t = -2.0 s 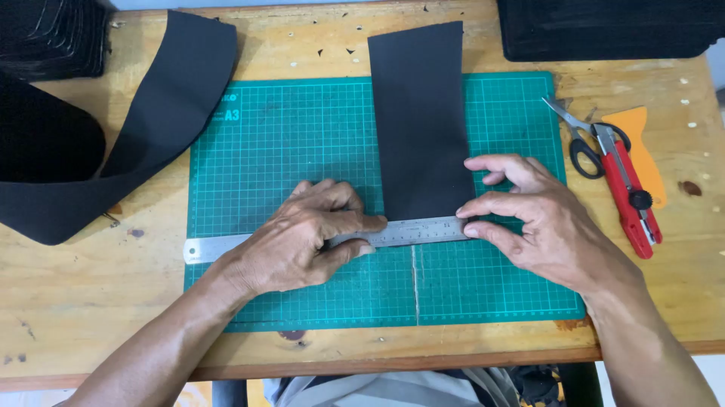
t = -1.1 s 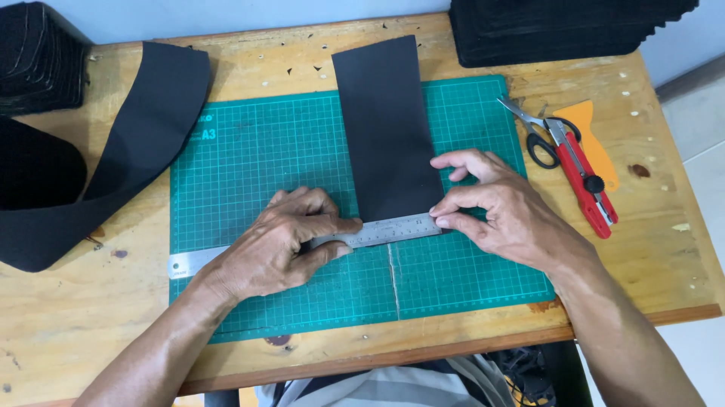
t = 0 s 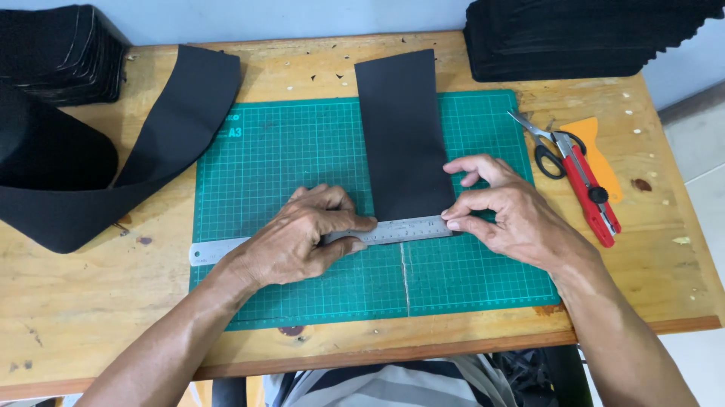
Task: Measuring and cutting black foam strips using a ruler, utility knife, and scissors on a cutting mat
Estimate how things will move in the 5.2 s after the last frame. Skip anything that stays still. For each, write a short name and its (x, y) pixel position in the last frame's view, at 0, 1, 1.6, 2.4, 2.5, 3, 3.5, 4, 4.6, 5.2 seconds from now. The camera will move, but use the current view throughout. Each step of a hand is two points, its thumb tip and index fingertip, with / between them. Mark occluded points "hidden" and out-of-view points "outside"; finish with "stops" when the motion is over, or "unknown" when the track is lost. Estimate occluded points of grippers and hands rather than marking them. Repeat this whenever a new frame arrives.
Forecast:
red utility knife: (588, 190) (588, 190) (588, 190) (658, 207) (673, 230) (667, 242) (691, 268) (546, 273) (519, 291) (513, 292)
left hand: (358, 247)/(377, 225) (375, 245)/(382, 219) (414, 232)/(420, 237) (416, 229)/(425, 233) (418, 231)/(427, 234) (419, 228)/(426, 234) (427, 232)/(424, 236) (425, 236)/(427, 237) (421, 233)/(451, 230) (423, 235)/(454, 228)
right hand: (449, 228)/(447, 226) (446, 228)/(449, 228) (495, 194)/(487, 195) (666, 216)/(690, 161) (700, 225)/(649, 203) (702, 246)/(663, 200) outside/(693, 254) (506, 267)/(519, 231) (485, 272)/(490, 249) (477, 271)/(483, 247)

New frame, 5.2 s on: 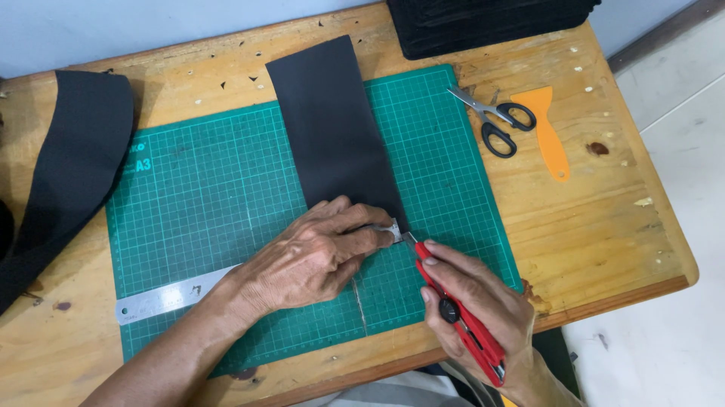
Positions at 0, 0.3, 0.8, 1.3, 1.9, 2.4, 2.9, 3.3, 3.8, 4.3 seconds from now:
red utility knife: (459, 313) (451, 319) (442, 322) (450, 330) (450, 320) (444, 321) (458, 327) (564, 217) (549, 227) (549, 227)
right hand: (423, 288)/(425, 262) (418, 292)/(418, 265) (416, 292)/(412, 269) (421, 298)/(417, 275) (420, 287)/(417, 265) (419, 290)/(413, 269) (428, 296)/(420, 271) (574, 206)/(557, 173) (481, 246)/(468, 233) (423, 222)/(409, 233)

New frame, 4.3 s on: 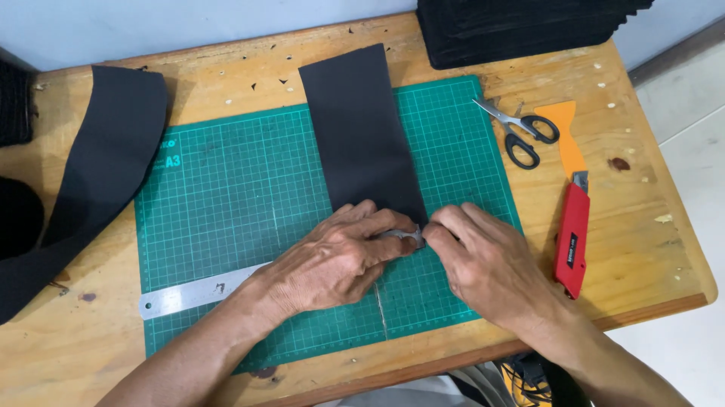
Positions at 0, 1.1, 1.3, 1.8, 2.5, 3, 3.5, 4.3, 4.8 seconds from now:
short black foam strip: (361, 148) (401, 185) (402, 182) (385, 162) (421, 181) (390, 138) (401, 151) (375, 157) (375, 157)
steel ruler: (283, 271) (263, 261) (263, 260) (267, 261) (202, 246) (208, 247) (247, 264) (301, 254) (309, 255)
left hand: (392, 253)/(418, 246) (358, 205)/(345, 189) (349, 206)/(349, 187) (349, 206)/(351, 199) (239, 167)/(252, 156) (258, 185)/(259, 162) (297, 206)/(319, 181) (388, 226)/(397, 219) (391, 236)/(400, 224)
right hand: (446, 228)/(432, 239) (495, 277)/(473, 266) (466, 270)/(470, 245) (480, 211)/(482, 197) (449, 92)/(427, 101) (388, 112)/(384, 70) (455, 219)/(449, 177) (442, 235)/(434, 194) (455, 228)/(442, 212)

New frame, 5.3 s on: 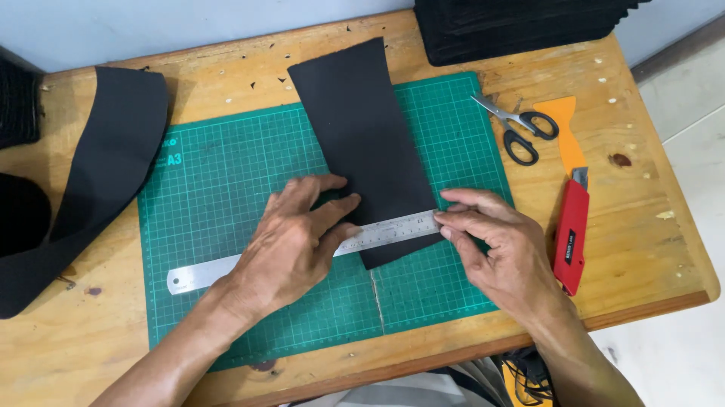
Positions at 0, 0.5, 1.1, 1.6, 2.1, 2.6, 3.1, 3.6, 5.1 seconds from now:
short black foam strip: (367, 154) (388, 156) (408, 152) (404, 152) stops
steel ruler: (306, 251) (307, 245) (325, 241) (328, 249) (333, 251) stops
left hand: (349, 231)/(357, 206) (349, 242)/(364, 206) (384, 251)/(389, 226) (372, 246)/(393, 233) stops
right hand: (447, 226)/(434, 222) (446, 222)/(437, 210) (472, 223)/(451, 209) (475, 224)/(458, 221) (472, 223)/(461, 214) (477, 221)/(464, 208) (468, 221)/(461, 211) (469, 220)/(462, 213) (467, 229)/(460, 219)

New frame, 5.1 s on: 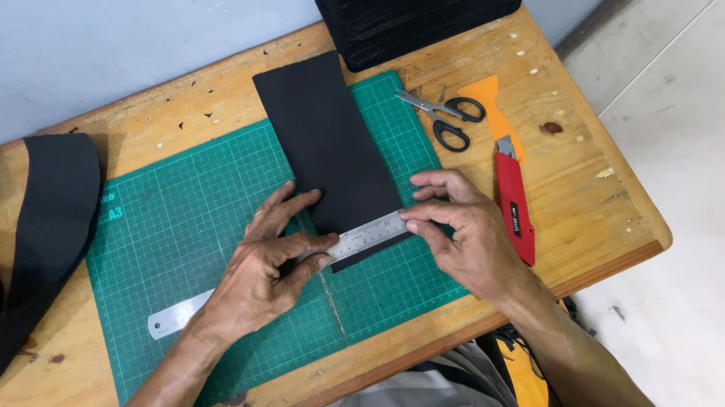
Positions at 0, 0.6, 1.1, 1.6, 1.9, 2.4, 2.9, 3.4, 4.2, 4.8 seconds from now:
left hand: (323, 261)/(337, 242) (324, 262)/(337, 242) (325, 262)/(336, 242) (318, 257)/(337, 240) (317, 261)/(330, 244) (314, 262)/(330, 245) (311, 263)/(327, 257) (307, 257)/(337, 246) stops
right hand: (408, 225)/(399, 217) (418, 218)/(399, 214) (417, 213)/(408, 203) (402, 225)/(396, 212) (402, 225)/(395, 214) (400, 225)/(394, 210) (401, 225)/(395, 209) (401, 224)/(395, 213) (408, 224)/(408, 204) (410, 226)/(401, 209)

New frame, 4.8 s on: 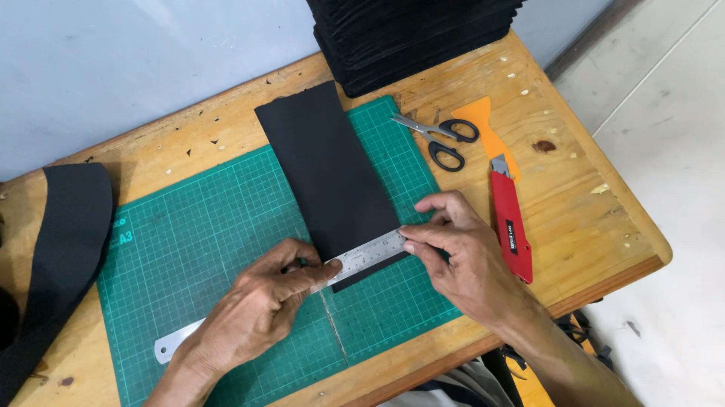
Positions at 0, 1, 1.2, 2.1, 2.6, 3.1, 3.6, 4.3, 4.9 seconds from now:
red utility knife: (510, 220) (510, 220) (510, 220) (510, 220) (510, 220) (510, 220) (510, 220) (530, 248) (402, 329)
right hand: (408, 245)/(399, 229) (416, 239)/(399, 233) (413, 242)/(397, 233) (401, 247)/(396, 233) (404, 244)/(396, 233) (421, 237)/(398, 231) (551, 235)/(497, 199) (510, 249)/(509, 230) (362, 326)/(366, 290)

